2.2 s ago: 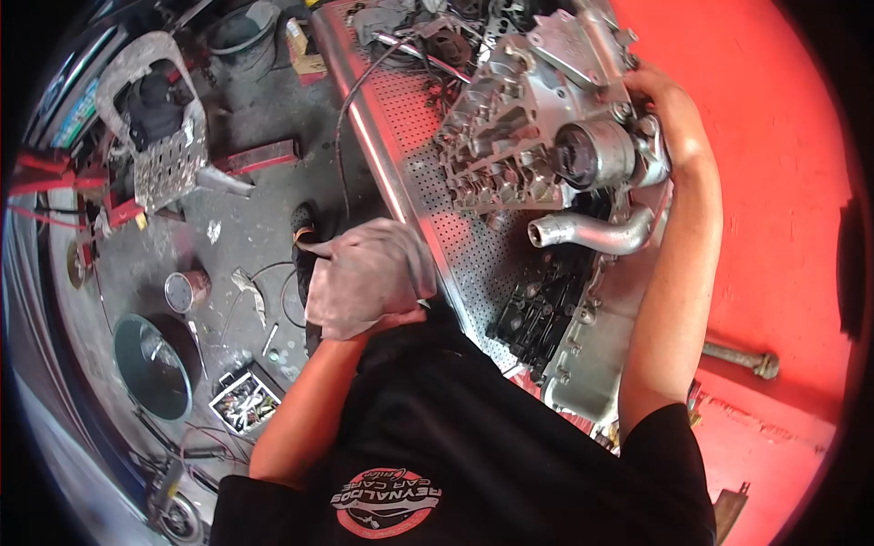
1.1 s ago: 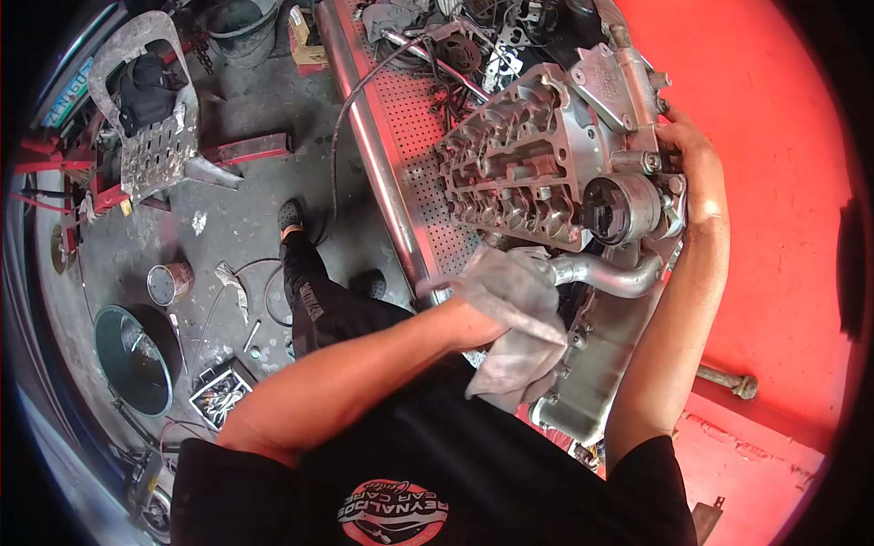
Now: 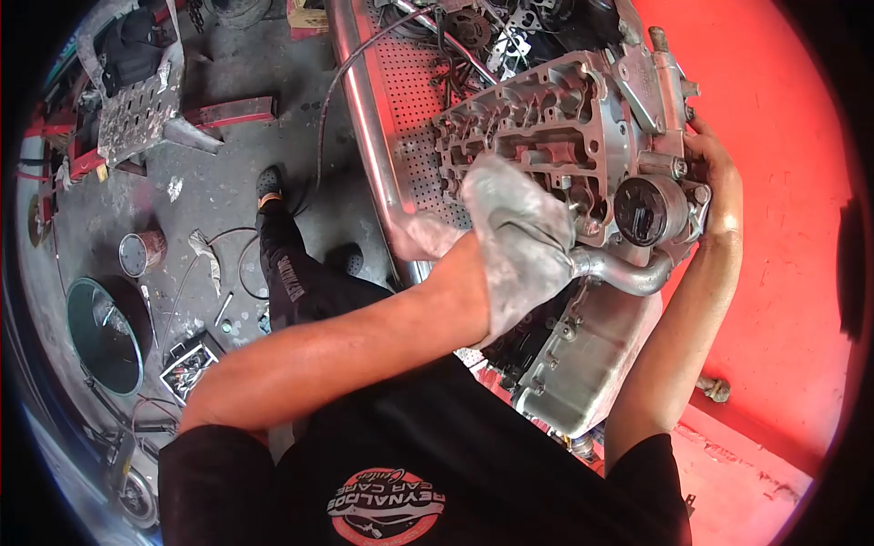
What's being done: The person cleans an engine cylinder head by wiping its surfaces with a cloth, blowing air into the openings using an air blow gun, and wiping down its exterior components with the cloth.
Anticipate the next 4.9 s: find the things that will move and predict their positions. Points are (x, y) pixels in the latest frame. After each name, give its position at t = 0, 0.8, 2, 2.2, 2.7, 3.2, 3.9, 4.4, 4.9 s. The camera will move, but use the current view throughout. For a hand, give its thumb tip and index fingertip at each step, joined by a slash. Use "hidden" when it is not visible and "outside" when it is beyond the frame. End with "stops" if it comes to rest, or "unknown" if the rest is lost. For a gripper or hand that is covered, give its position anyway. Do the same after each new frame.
gray cloth rag: (516, 246) (542, 264) (480, 282) (553, 272) (571, 266) (550, 296) (519, 260) (513, 213) (539, 253)
left hand: (546, 272)/(545, 268) (554, 291)/(563, 277) (531, 289)/(545, 285) (545, 283)/(552, 266) (550, 275)/(554, 252) (563, 302)/(577, 289) (544, 281)/(552, 272) (523, 253)/(529, 243) (548, 254)/(547, 253)

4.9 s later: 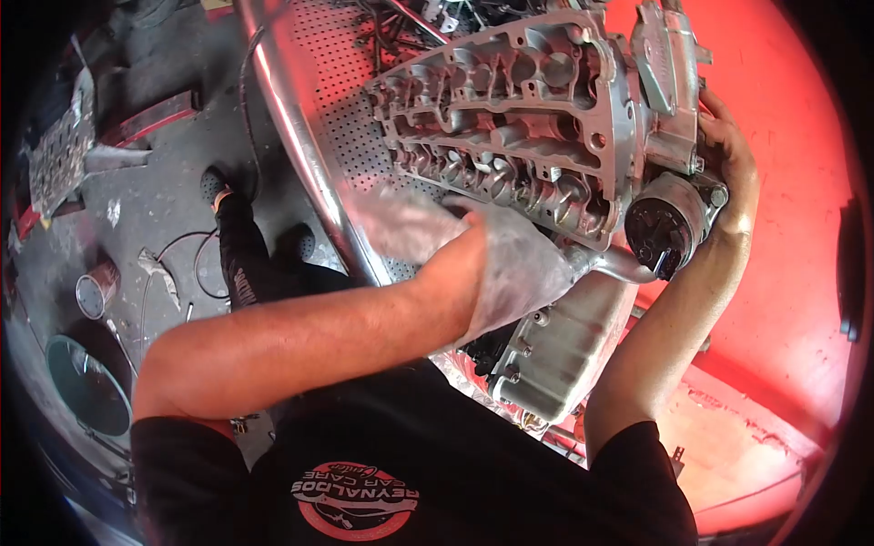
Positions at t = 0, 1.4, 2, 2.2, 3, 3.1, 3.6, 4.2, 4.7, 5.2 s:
gray cloth rag: (508, 262) (495, 307) (504, 277) (511, 273) (415, 282) (473, 276) (552, 320) (523, 320) (334, 366) (549, 283)
aluminum engine cylinder head: (560, 136) (565, 141) (578, 136) (582, 137) (574, 143) (585, 136) (599, 147) (608, 156) (603, 143) (616, 150)
left hand: (519, 263)/(517, 261) (529, 300)/(524, 290) (504, 295)/(504, 286) (496, 291)/(495, 281) (496, 343)/(500, 305) (534, 334)/(539, 293) (542, 244)/(544, 235) (511, 249)/(521, 248) (204, 390)/(248, 308) (552, 292)/(545, 261)
right hand: (710, 116)/(688, 88) (714, 123)/(677, 109) (708, 128)/(684, 89) (709, 126)/(684, 98) (711, 121)/(685, 118) (712, 120)/(686, 117) (713, 120)/(688, 110) (697, 129)/(682, 107) (694, 127)/(680, 110) (696, 132)/(684, 115)

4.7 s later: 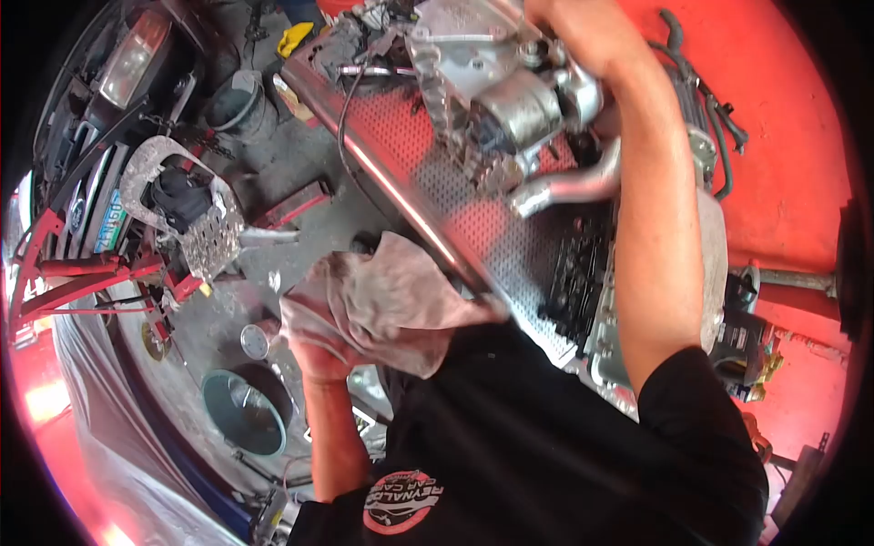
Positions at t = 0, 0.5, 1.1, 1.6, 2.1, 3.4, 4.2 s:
gray cloth rag: (382, 303) (519, 211) (529, 206) outside outside (572, 208) (549, 206)
aluminum engine cylinder head: (498, 93) (502, 90) (506, 89) (524, 82) (516, 60) (540, 76) (525, 72)
left hand: (294, 299)/(327, 264) (520, 216)/(510, 197) (528, 177)/(519, 173) outside outside (589, 3)/outside (579, 2)/outside
right hand: (545, 23)/(543, 21) (541, 26)/(541, 22) (562, 20)/(560, 23) outside outside (557, 176)/(564, 171) (566, 196)/(571, 185)

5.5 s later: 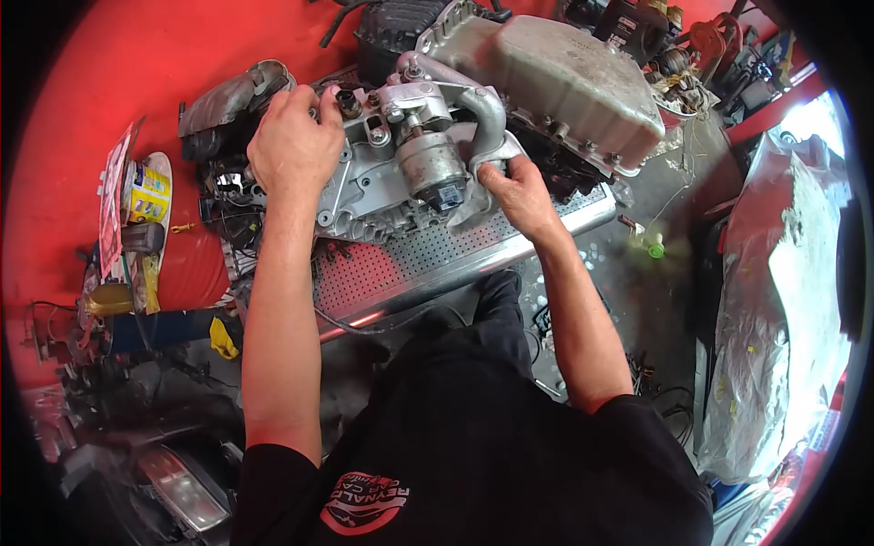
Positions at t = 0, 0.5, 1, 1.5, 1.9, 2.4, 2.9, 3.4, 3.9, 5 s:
gray cloth rag: (481, 184) (482, 213) (480, 223) (518, 170) (491, 247) (473, 176) (439, 240) (548, 320) (496, 184) (471, 142)
aluminum engine cylinder head: (399, 157) (395, 149) (396, 155) (397, 158) (393, 152) (393, 147) (391, 147) (391, 153) (372, 157) (330, 187)
left hand: (332, 91)/(310, 108) (332, 88)/(311, 106) (328, 86)/(309, 102) (315, 96)/(305, 100) (315, 92)/(307, 96) (324, 89)/(310, 98) (325, 85)/(310, 95) (324, 80)/(310, 89) (289, 97)/(292, 94) (281, 124)/(272, 124)
right hand: (479, 167)/(475, 165) (504, 148)/(489, 157) (482, 212)/(479, 203) (479, 237)/(488, 232) (498, 222)/(482, 206) (466, 177)/(492, 155) (485, 166)/(474, 172) (559, 309)/(553, 300) (484, 216)/(489, 188) (472, 189)/(467, 162)

